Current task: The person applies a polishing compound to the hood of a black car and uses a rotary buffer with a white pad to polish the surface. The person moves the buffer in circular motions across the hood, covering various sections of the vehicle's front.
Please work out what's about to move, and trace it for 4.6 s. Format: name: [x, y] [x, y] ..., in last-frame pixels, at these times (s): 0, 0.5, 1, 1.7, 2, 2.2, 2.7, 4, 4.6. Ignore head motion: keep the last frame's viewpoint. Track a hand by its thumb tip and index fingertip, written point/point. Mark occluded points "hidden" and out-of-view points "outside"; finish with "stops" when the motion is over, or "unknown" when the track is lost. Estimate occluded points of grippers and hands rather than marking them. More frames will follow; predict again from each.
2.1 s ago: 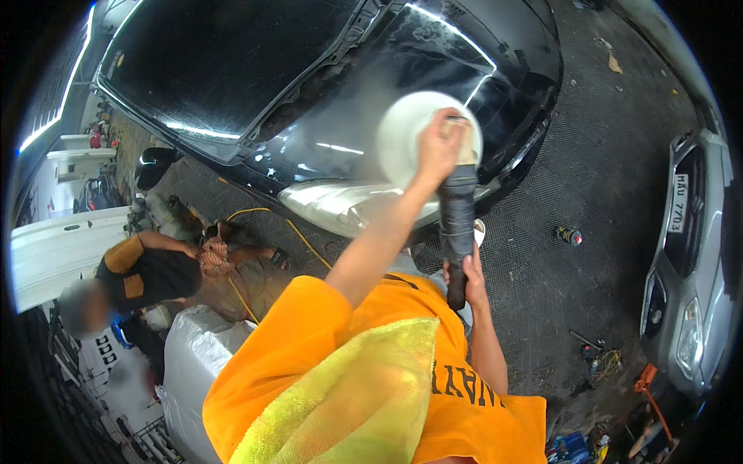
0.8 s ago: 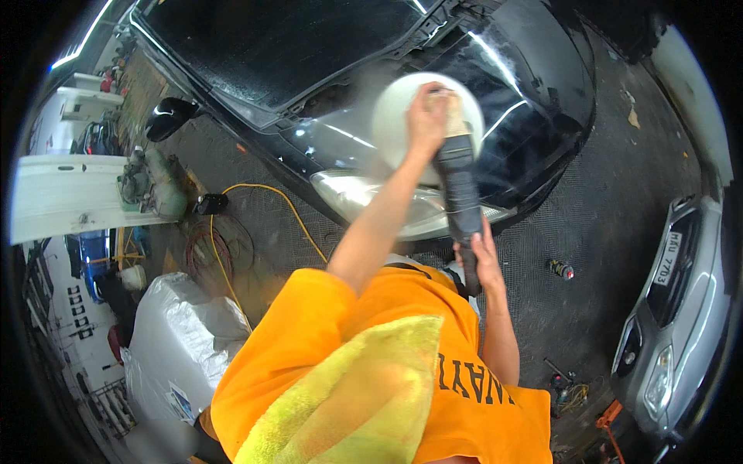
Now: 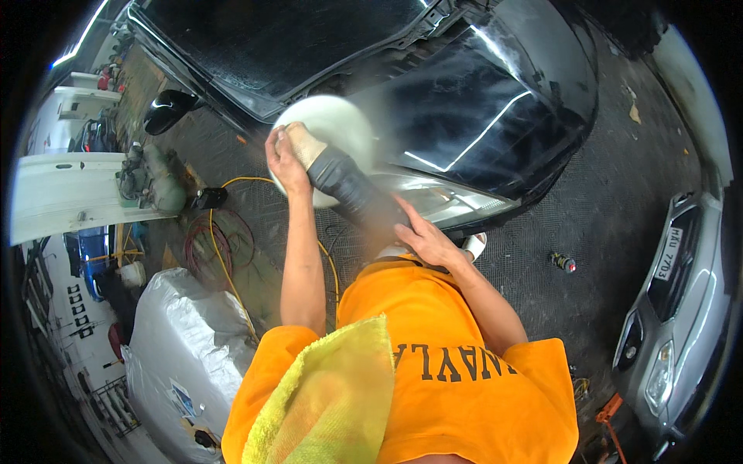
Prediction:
rotary buffer with white pad: [337, 174] [481, 134] [371, 150] [506, 194] [506, 191] [442, 168] [377, 170] [395, 164] [425, 149]
left hand: [284, 130]/[286, 123] [484, 71]/[478, 68] [328, 96]/[328, 93] [525, 144]/[519, 134] [532, 145]/[526, 133] [450, 109]/[444, 101] [337, 107]/[335, 101] [368, 94]/[364, 86] [391, 79]/[386, 75]
right hand: [400, 226]/[399, 190] [501, 210]/[500, 191] [428, 217]/[428, 187] [511, 263]/[502, 247] [502, 259]/[492, 244] [463, 248]/[464, 223] [405, 248]/[419, 205] [407, 252]/[430, 207] [446, 238]/[465, 189]

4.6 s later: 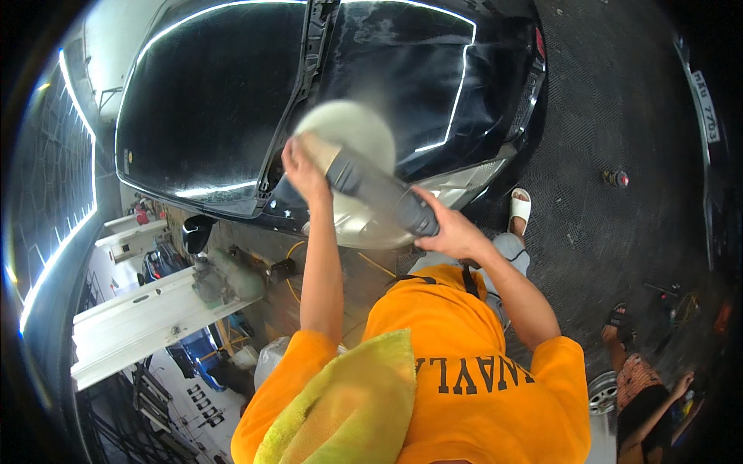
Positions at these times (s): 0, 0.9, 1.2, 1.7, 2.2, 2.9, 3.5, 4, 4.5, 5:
rotary buffer with white pad: [358, 176] [334, 230] [344, 211] [373, 154] [339, 185] [353, 190] [366, 185] [356, 177] [382, 149] [428, 137]
left hand: [296, 141]/[298, 135] [277, 218]/[278, 210] [284, 194]/[287, 188] [315, 118]/[318, 114] [286, 167]/[295, 162] [300, 168]/[305, 165] [307, 165]/[311, 163] [295, 156]/[297, 153] [325, 121]/[324, 119] [398, 75]/[395, 72]
right hand: [421, 243]/[418, 186] [404, 254]/[396, 223] [417, 248]/[408, 209] [442, 213]/[441, 177] [417, 233]/[415, 193] [435, 228]/[430, 184] [451, 223]/[442, 183] [438, 210]/[430, 179] [459, 205]/[452, 175] [477, 209]/[477, 182]

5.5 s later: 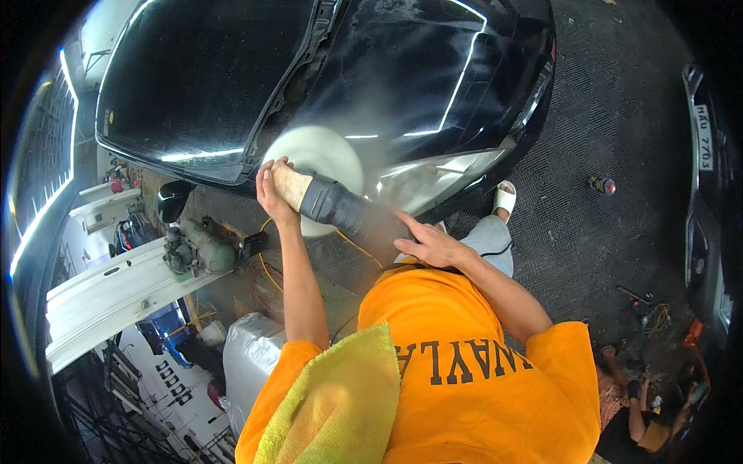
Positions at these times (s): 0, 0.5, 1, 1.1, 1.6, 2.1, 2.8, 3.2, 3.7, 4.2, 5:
rotary buffer with white pad: [327, 203] [399, 163] [470, 156] [438, 157] [341, 175] [485, 113] [438, 121] [390, 155] [451, 130] [470, 124] [444, 132]
left hand: [266, 171]/[272, 159] [370, 102]/[375, 98] [488, 94]/[484, 92] [442, 91]/[440, 88] [285, 115]/[295, 109] [495, 47]/[492, 48] [430, 46]/[432, 51] [345, 87]/[354, 86] [438, 56]/[441, 63] [469, 52]/[472, 59] [428, 58]/[432, 62]
right hand: [399, 245]/[392, 207] [449, 239]/[452, 207] [477, 238]/[478, 216] [462, 241]/[463, 214] [399, 237]/[399, 202] [497, 192]/[492, 171] [466, 206]/[466, 179] [445, 225]/[440, 193] [480, 211]/[477, 185] [489, 207]/[487, 183] [474, 215]/[472, 186]

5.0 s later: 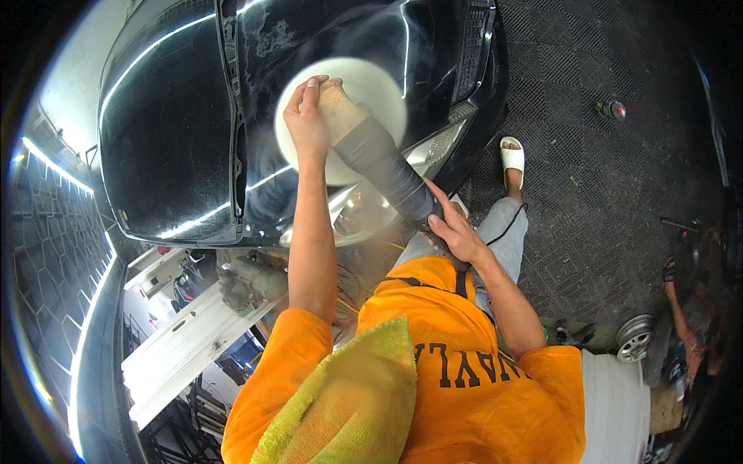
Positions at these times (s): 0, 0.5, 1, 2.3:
rotary buffer with white pad: [365, 146] [344, 167] [313, 222] [375, 151]
left hand: [312, 82]/[325, 79] [279, 115]/[294, 108] [249, 202]/[259, 189] [355, 110]/[323, 93]
right hand: [430, 218]/[427, 183] [413, 226]/[410, 191] [388, 259]/[379, 221] [435, 217]/[440, 186]

